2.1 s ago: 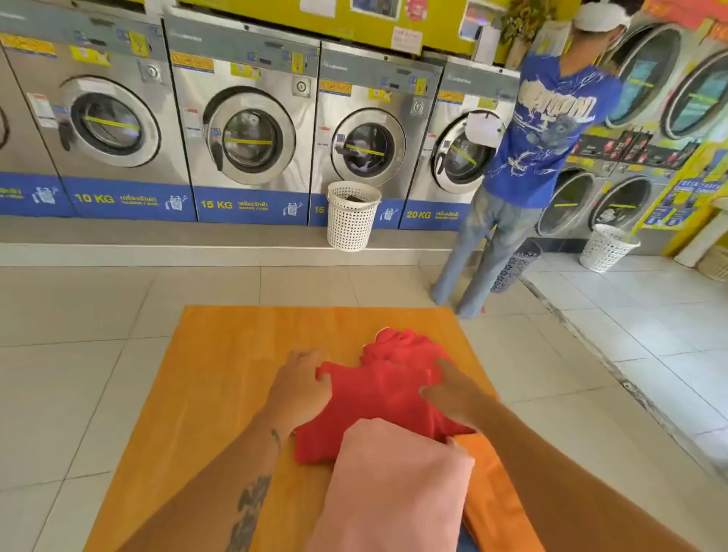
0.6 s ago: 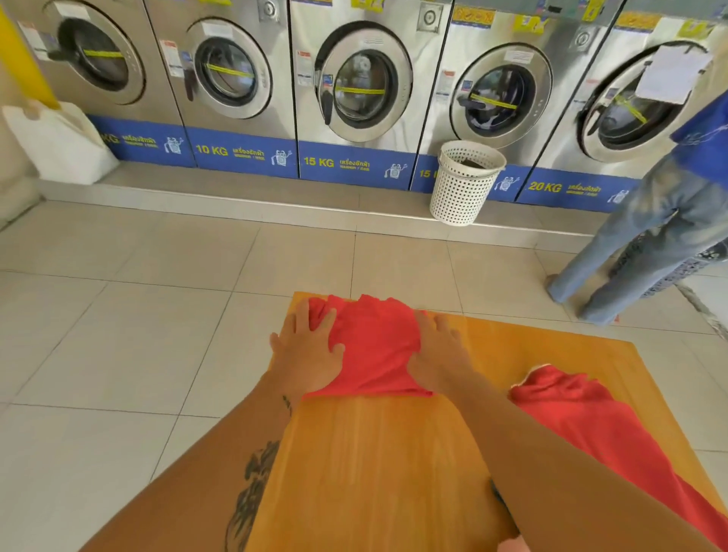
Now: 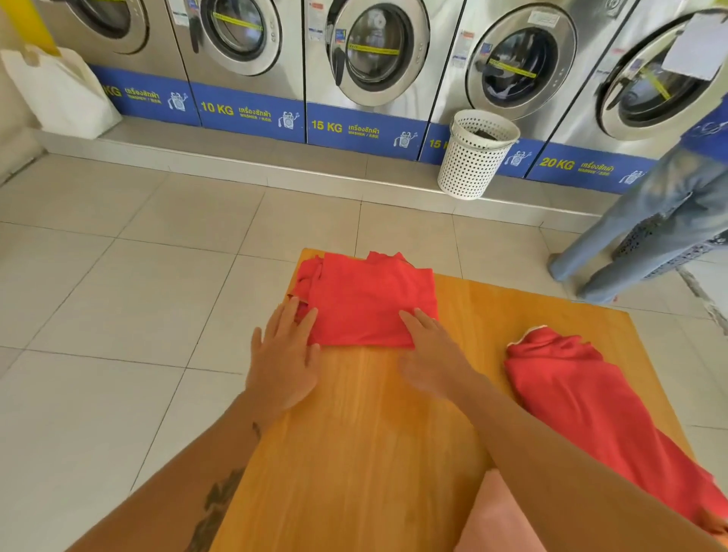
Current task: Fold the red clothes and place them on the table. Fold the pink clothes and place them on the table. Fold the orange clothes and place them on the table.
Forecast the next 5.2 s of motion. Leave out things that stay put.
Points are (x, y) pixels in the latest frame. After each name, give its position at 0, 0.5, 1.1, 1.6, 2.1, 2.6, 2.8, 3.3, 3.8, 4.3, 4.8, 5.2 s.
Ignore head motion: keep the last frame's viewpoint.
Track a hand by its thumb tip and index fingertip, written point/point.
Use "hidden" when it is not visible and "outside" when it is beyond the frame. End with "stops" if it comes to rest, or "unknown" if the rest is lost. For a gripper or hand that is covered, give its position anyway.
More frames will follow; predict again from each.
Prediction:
pink garment: (497, 524) (497, 524) (497, 524) outside outside (419, 539) (374, 456) (359, 446) (359, 463) stops
left hand: (317, 346)/(314, 308) (291, 404)/(281, 372) (295, 441)/(285, 405) outside/(514, 542) outside outside/(358, 484) (301, 440)/(321, 374) (334, 524)/(332, 454) (400, 509)/(401, 448) outside outside outside
right hand: (400, 358)/(403, 309) (387, 448)/(388, 380) (411, 474)/(405, 403) outside/(531, 488) outside/(554, 524) (491, 525)/(462, 439) (438, 455)/(449, 379) (415, 519)/(430, 447) outside/(538, 486) outside outside outside

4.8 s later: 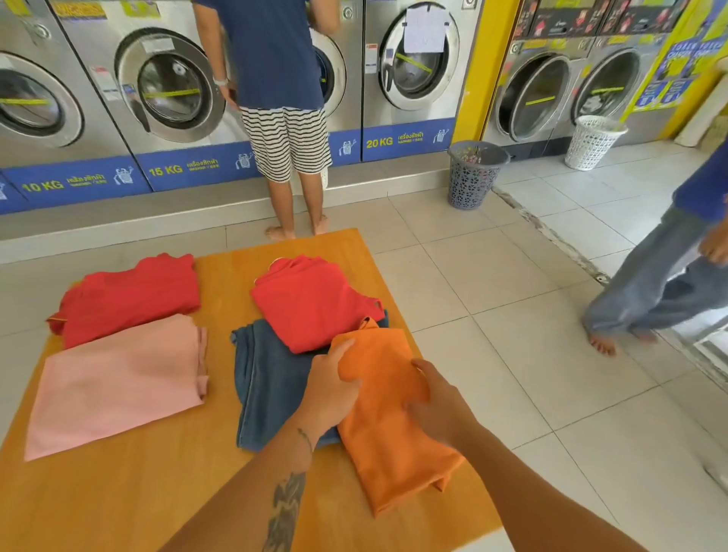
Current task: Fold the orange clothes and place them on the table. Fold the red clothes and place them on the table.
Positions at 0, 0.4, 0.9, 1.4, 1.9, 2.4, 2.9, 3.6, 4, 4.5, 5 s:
orange garment: (389, 412) (364, 403) (118, 463) (95, 499) (109, 496) (84, 496) stops
red garment with white trim: (309, 300) (309, 300) (309, 300) (309, 300) (309, 300) (309, 300) (309, 301) (323, 363) (270, 404) (124, 474) (98, 484)
left hand: (359, 378)/(356, 335) (317, 373)/(318, 333) (40, 488)/outside (18, 531)/(5, 481) (62, 540)/(51, 487) (143, 392)/(146, 358) (299, 354)/(298, 327) (234, 343)/(235, 324) (205, 404)/(205, 370) outside outside
right hand: (407, 402)/(412, 359) (400, 378)/(378, 342) (152, 414)/(107, 395) (123, 522)/(118, 467) (157, 501)/(130, 456) (258, 381)/(260, 345) (336, 309)/(357, 297) (346, 346)/(343, 311) (220, 398)/(194, 345) (92, 476)/(67, 432) outside

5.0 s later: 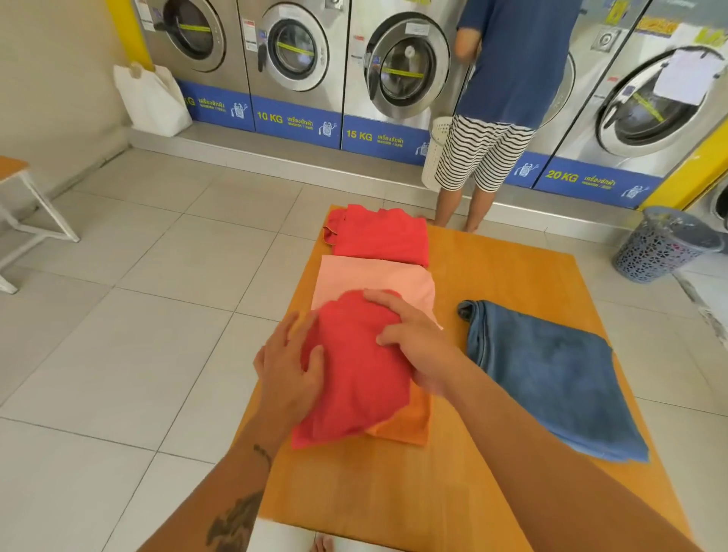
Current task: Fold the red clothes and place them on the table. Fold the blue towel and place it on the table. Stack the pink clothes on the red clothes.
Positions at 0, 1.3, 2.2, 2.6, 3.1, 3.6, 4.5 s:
red garment with white trim: (353, 366) (287, 314) (354, 403) (305, 390) stops
folded blue denim cloth: (552, 376) (552, 376) (552, 376) (552, 376) (520, 359) (512, 288) (525, 279)
left hand: (318, 346)/(314, 311) (216, 304)/(218, 265) (369, 365)/(367, 338) (524, 374)/(511, 337) (514, 409)/(523, 350) (505, 318)/(506, 279) (447, 320)/(449, 296)
right hand: (376, 343)/(357, 294) (322, 312)/(304, 254) (477, 393)/(460, 362) (592, 404)/(604, 372) (567, 417)/(579, 360) (543, 327)/(554, 287) (523, 327)/(518, 295)

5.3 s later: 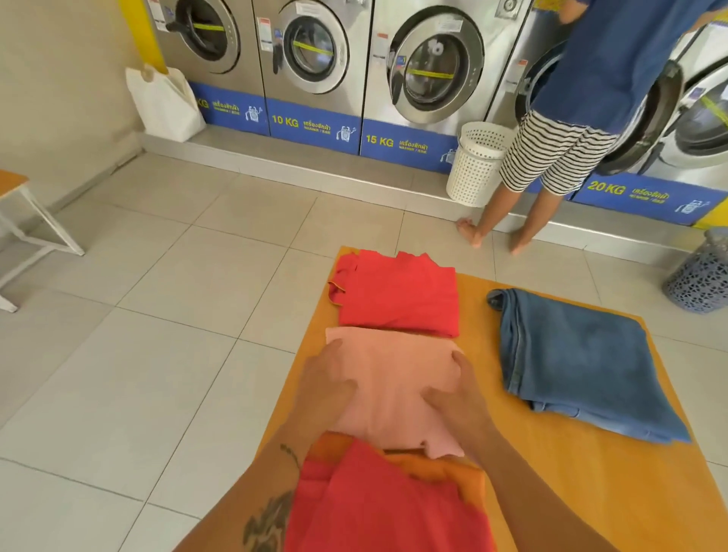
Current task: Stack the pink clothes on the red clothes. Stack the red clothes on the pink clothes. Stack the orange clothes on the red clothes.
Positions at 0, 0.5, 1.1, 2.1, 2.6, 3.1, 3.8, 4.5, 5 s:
pink garment: (394, 387) (407, 290) (398, 288) (422, 333) stops
orange garment: (432, 468) (432, 468) (432, 468) (432, 468) (432, 468) (432, 468) (432, 468) (376, 529) (433, 486)
red garment with white trim: (384, 506) (384, 506) (384, 506) outside (399, 551) (408, 317) (393, 280) (380, 297) (380, 297)
left hand: (355, 383)/(344, 340) (363, 277)/(366, 246) (328, 326)/(340, 310) outside/(319, 480) (347, 509)/(342, 436) (361, 298)/(369, 264) (349, 279)/(346, 258) (339, 478)/(318, 425) (379, 472)/(367, 423)
right hand: (425, 389)/(451, 350) (452, 290)/(452, 261) (450, 325)/(458, 299) outside/(454, 491) (445, 538)/(445, 477) (467, 316)/(460, 278) (433, 297)/(447, 276) (450, 506)/(455, 471) (508, 482)/(533, 437)

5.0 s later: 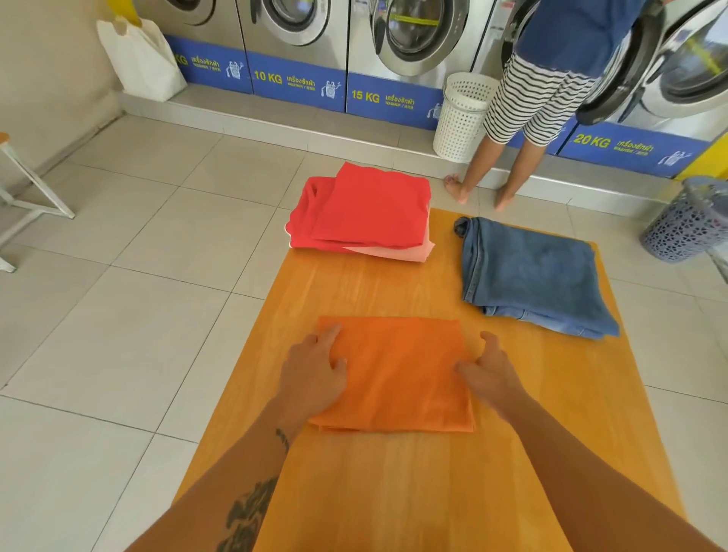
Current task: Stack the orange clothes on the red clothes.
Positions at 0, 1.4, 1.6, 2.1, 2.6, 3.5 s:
orange garment: (396, 373) (367, 195) stops
left hand: (346, 355)/(338, 320) (323, 185)/(333, 175) (349, 169)/(360, 158) (357, 190)/(352, 173) (318, 187)/(317, 182) (307, 203)/(304, 203)
right hand: (456, 363)/(481, 332) (417, 209)/(421, 192) (388, 183)/(392, 159) (391, 189)/(404, 178) (399, 195)/(427, 185) (397, 198)/(422, 186)

